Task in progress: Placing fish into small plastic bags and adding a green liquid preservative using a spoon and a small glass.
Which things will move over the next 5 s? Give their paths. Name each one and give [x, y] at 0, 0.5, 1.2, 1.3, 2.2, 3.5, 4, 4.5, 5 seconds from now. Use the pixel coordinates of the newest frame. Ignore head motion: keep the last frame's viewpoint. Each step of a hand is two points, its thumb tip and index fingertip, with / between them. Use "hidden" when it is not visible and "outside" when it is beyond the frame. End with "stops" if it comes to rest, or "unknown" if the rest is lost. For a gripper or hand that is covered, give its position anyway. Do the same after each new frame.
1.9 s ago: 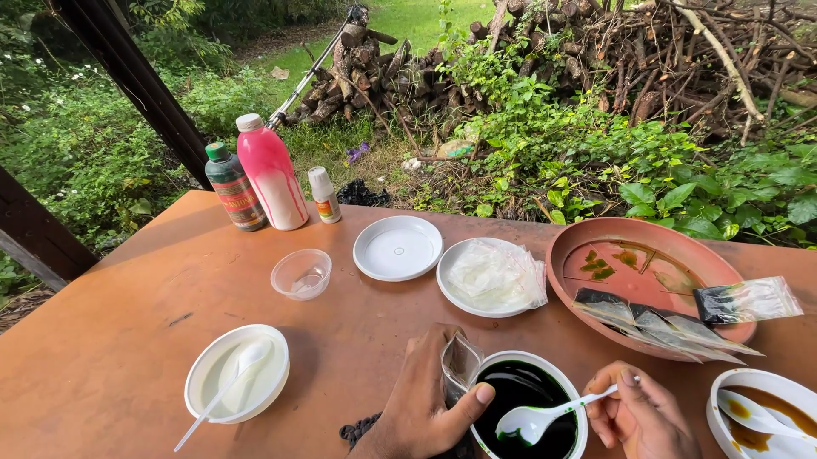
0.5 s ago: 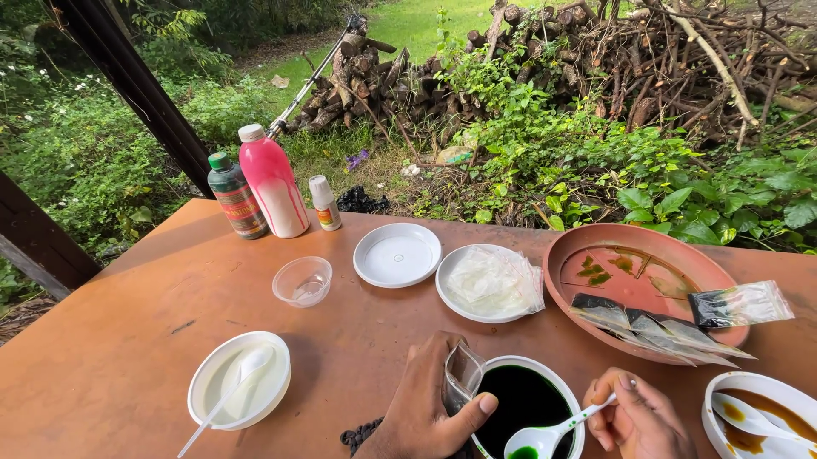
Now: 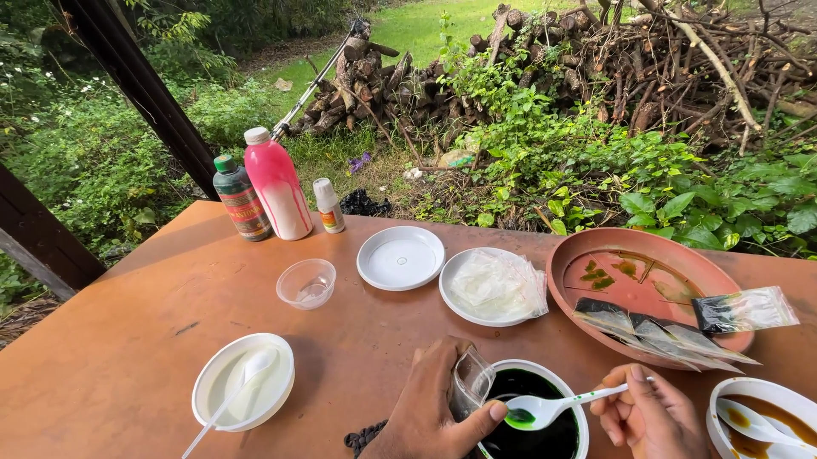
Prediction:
white plastic spoon with green stains: [562, 404] [580, 379] [565, 408] [582, 381] [546, 418] [559, 424] [577, 374] [544, 421] [543, 405]
small clear plastic bag: [471, 384] [482, 396] [495, 412] [489, 402] [455, 369] [461, 375] [483, 394] [503, 410] [464, 375]
left hand: [502, 399]/[476, 378] [517, 422]/[488, 384] [534, 447]/[495, 383] [525, 429]/[489, 382] [479, 379]/[460, 360] [490, 386]/[465, 370] [522, 420]/[485, 381] [542, 447]/[496, 381] [492, 381]/[459, 374]
right hand: [633, 369]/[607, 387] [676, 356]/[638, 374] [655, 438]/[614, 420] [687, 375]/[645, 384] [622, 382]/[589, 400] [627, 377]/[599, 402] [681, 349]/[640, 367] outside/[590, 440] [620, 381]/[589, 394]

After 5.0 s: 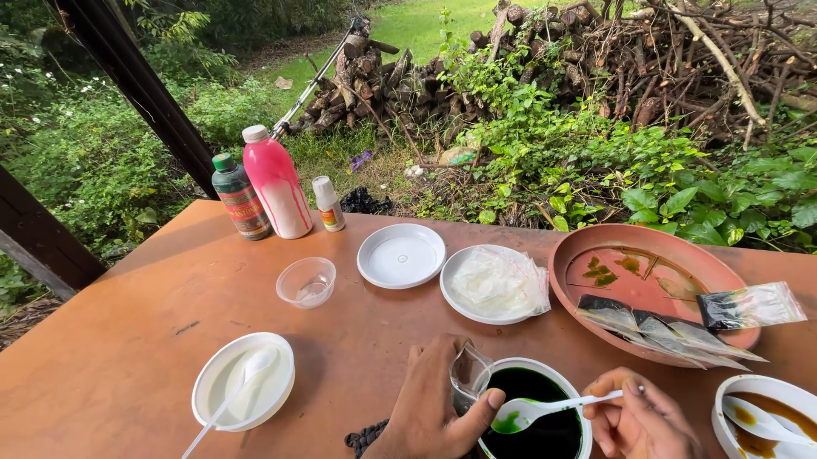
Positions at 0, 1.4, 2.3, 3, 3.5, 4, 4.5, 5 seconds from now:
white plastic spoon with green stains: [549, 408] [565, 436] [582, 385] [567, 414] [557, 409] [559, 424] [561, 435] [564, 434]
small clear plastic bag: [468, 379] [470, 383] [484, 397] [501, 415] [473, 386] stops
left hand: [498, 385]/[464, 377] [500, 395]/[465, 383] [521, 422]/[486, 381] [543, 452]/[496, 386] [505, 394]/[470, 381] stops
right hand: [627, 383]/[595, 396] [629, 384]/[609, 411] [669, 351]/[633, 375] [655, 441]/[616, 430] [635, 377]/[603, 393] [628, 383]/[600, 406] stops

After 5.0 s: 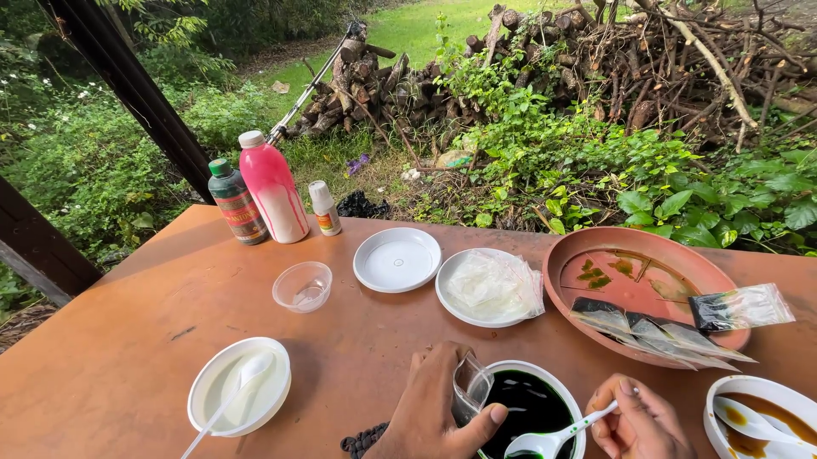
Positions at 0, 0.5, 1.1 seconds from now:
white plastic spoon with green stains: [562, 436] [564, 412] [572, 359]
left hand: [501, 400]/[469, 383] [503, 407]/[469, 383] [516, 420]/[467, 386]
right hand: [620, 383]/[599, 411] [631, 370]/[604, 395] [668, 317]/[633, 337]

